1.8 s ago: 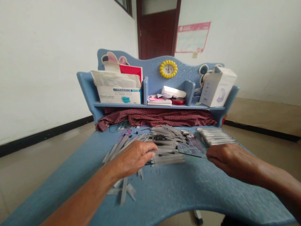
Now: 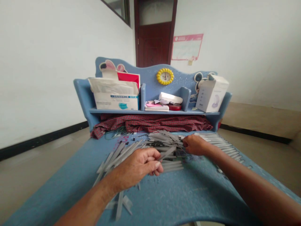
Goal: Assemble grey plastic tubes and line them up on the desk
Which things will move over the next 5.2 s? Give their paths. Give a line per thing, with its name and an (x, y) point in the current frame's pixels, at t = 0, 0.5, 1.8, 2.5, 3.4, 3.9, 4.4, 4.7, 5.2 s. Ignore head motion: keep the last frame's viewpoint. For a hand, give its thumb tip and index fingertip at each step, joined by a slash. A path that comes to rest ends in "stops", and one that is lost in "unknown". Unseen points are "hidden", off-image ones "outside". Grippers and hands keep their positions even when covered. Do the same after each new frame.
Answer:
grey plastic pen tube: (167, 153) (165, 153) (168, 158) (167, 162) (166, 160) (163, 156) (166, 156) stops
small black end plug: (185, 144) (177, 141) (177, 150) hidden hidden hidden hidden hidden hidden
left hand: (163, 164)/(163, 167) (163, 163)/(162, 167) (164, 167)/(163, 171) (158, 170)/(161, 174) (158, 168)/(159, 171) (157, 164)/(156, 165) unknown
right hand: (189, 148)/(186, 149) (179, 142)/(177, 141) (177, 154)/(179, 155) (175, 154)/(183, 166) (175, 153)/(181, 162) (175, 155)/(178, 159) (171, 152)/(179, 162) stops

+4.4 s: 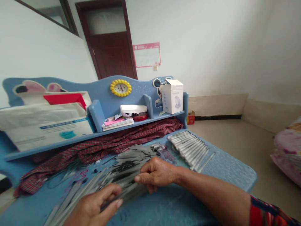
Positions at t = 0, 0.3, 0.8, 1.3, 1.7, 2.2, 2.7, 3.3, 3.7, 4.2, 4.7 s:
grey plastic pen tube: (127, 190) (129, 191) (130, 190) (127, 184) (100, 187) (127, 203) outside outside outside outside (127, 196)
right hand: (131, 183)/(147, 187) (133, 184)/(148, 188) (134, 181)/(146, 189) (136, 171)/(144, 187) (138, 200)/(143, 201) (134, 200)/(136, 187) (136, 218)/(145, 221) (138, 215)/(143, 219) (137, 220)/outside (137, 220)/outside (143, 184)/(151, 188)

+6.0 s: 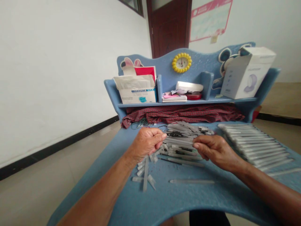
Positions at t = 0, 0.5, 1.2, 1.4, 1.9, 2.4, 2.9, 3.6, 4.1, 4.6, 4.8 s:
grey plastic pen tube: (180, 142) (182, 136) (234, 155) (274, 170) (284, 173) (293, 173) outside stops
grey plastic pen tube: (192, 181) (192, 181) (192, 181) (192, 181) (192, 181) (192, 181) (190, 176) (174, 143) (173, 140) (176, 143) (176, 146)
thin pen refill: hidden hidden hidden hidden hidden hidden hidden hidden (204, 146) (202, 149) (202, 152)
left hand: (167, 136)/(161, 145) (167, 131)/(160, 141) (178, 141)/(173, 140) (182, 147)/(178, 147) (183, 155)/(182, 155) (182, 172)/(183, 169) (188, 189)/(186, 181) (169, 148)/(169, 149) (168, 144)/(170, 144) (170, 146)/(171, 148) (171, 148)/(172, 150)
right hand: (193, 146)/(198, 155) (190, 142)/(189, 144) (259, 154)/(256, 159) outside/(299, 176) outside/(295, 171) (237, 168)/(240, 172) (206, 182)/(211, 186) (208, 141)/(207, 142) (224, 151)/(231, 160) (225, 154)/(232, 163) (228, 155)/(234, 164)

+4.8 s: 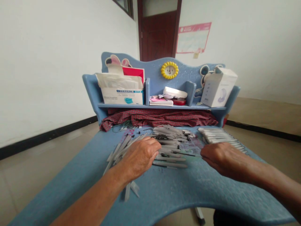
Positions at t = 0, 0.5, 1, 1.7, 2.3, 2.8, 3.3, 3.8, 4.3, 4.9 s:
grey plastic pen tube: (164, 149) (170, 148) (169, 145) (167, 145) (171, 147) (171, 149) stops
thin pen refill: (186, 154) (181, 139) hidden hidden hidden hidden hidden hidden hidden hidden
small black end plug: hidden hidden hidden (178, 138) (177, 143) (177, 146) hidden hidden hidden hidden
left hand: (157, 152)/(158, 155) (165, 156)/(169, 156) (166, 154)/(169, 154) (162, 153)/(165, 156) (163, 156)/(166, 158) (164, 158)/(166, 162) (167, 163)/(167, 163) (163, 163)/(164, 163) (164, 160)/(163, 160) (165, 160)/(163, 161)
right hand: (208, 156)/(212, 164) (183, 142)/(182, 144) (183, 145)/(181, 148) (178, 140)/(180, 141) (178, 147)/(179, 148) (177, 149)/(179, 150) (177, 153)/(179, 155) (175, 152)/(175, 153) (174, 147)/(177, 154) (175, 147)/(181, 157)

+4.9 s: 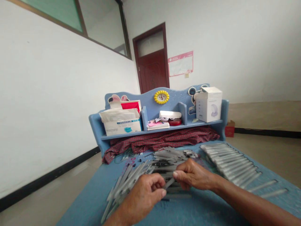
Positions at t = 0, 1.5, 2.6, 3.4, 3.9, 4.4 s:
grey plastic pen tube: (169, 183) (170, 181) (191, 160) (183, 179) (161, 223) outside
left hand: (165, 194)/(164, 194) (165, 188)/(165, 189) (170, 184)/(169, 187) (145, 193)/(145, 198) (138, 202)/(144, 206) (141, 216)/(146, 222)
right hand: (173, 176)/(184, 186) (171, 172)/(182, 184) (192, 150)/(194, 152) (189, 180)/(190, 174) (171, 221)/outside outside

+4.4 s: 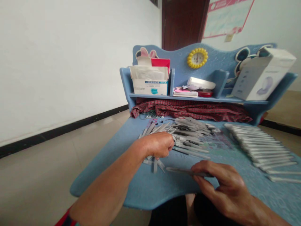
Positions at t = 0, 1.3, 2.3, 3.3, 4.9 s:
grey plastic pen tube: (187, 171) (195, 157) (202, 157) (206, 154) hidden
left hand: (163, 153)/(166, 157) (170, 153)/(178, 154) (192, 143)/(188, 150) (200, 144)/(190, 153) (174, 130)/(173, 133)
right hand: (199, 177)/(193, 178) (202, 163)/(202, 162) (211, 171)/(206, 174) (215, 166)/(212, 167) unknown

